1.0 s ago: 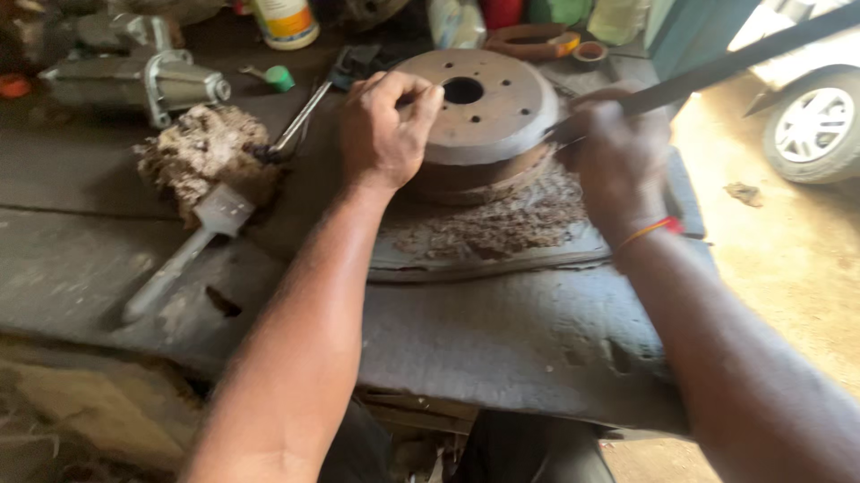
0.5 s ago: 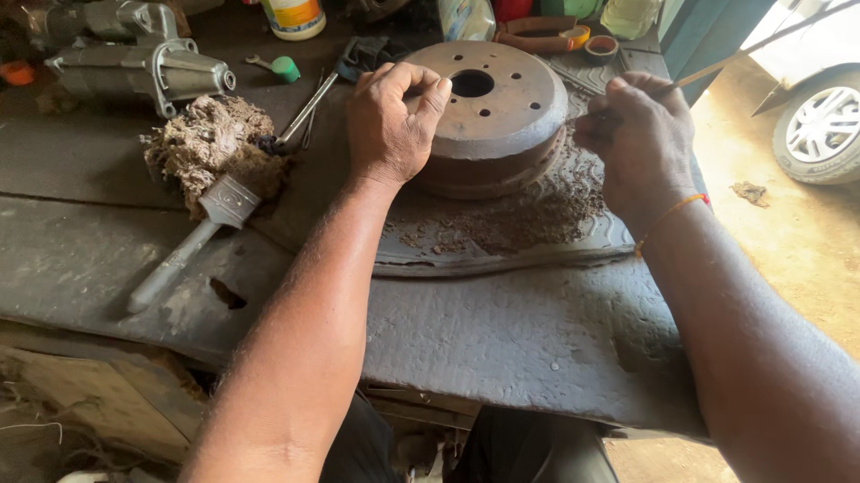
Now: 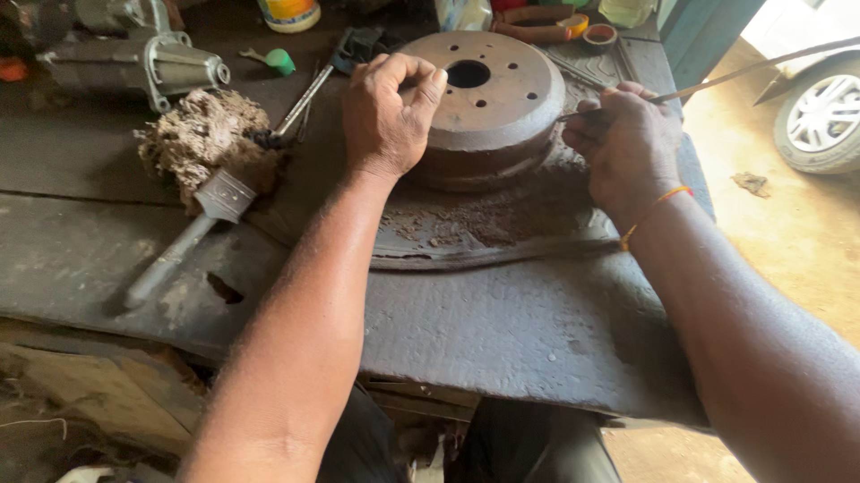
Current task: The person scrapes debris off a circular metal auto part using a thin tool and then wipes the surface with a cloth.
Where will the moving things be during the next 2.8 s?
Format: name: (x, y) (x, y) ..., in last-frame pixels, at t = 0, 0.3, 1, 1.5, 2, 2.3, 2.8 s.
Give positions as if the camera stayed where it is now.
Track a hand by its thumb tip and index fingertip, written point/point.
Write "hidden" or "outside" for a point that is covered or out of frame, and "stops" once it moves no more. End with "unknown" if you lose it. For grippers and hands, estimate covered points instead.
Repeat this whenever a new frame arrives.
long thin flat metal scraper blade: (704, 86) (706, 83) (698, 79) (682, 78) (673, 67) hidden hidden
right hand: (606, 96)/(617, 86) (609, 85)/(629, 77) (605, 86)/(615, 83) (590, 94)/(601, 93) (581, 101)/(596, 96) (596, 93)/(614, 82) (592, 98)/(611, 88)

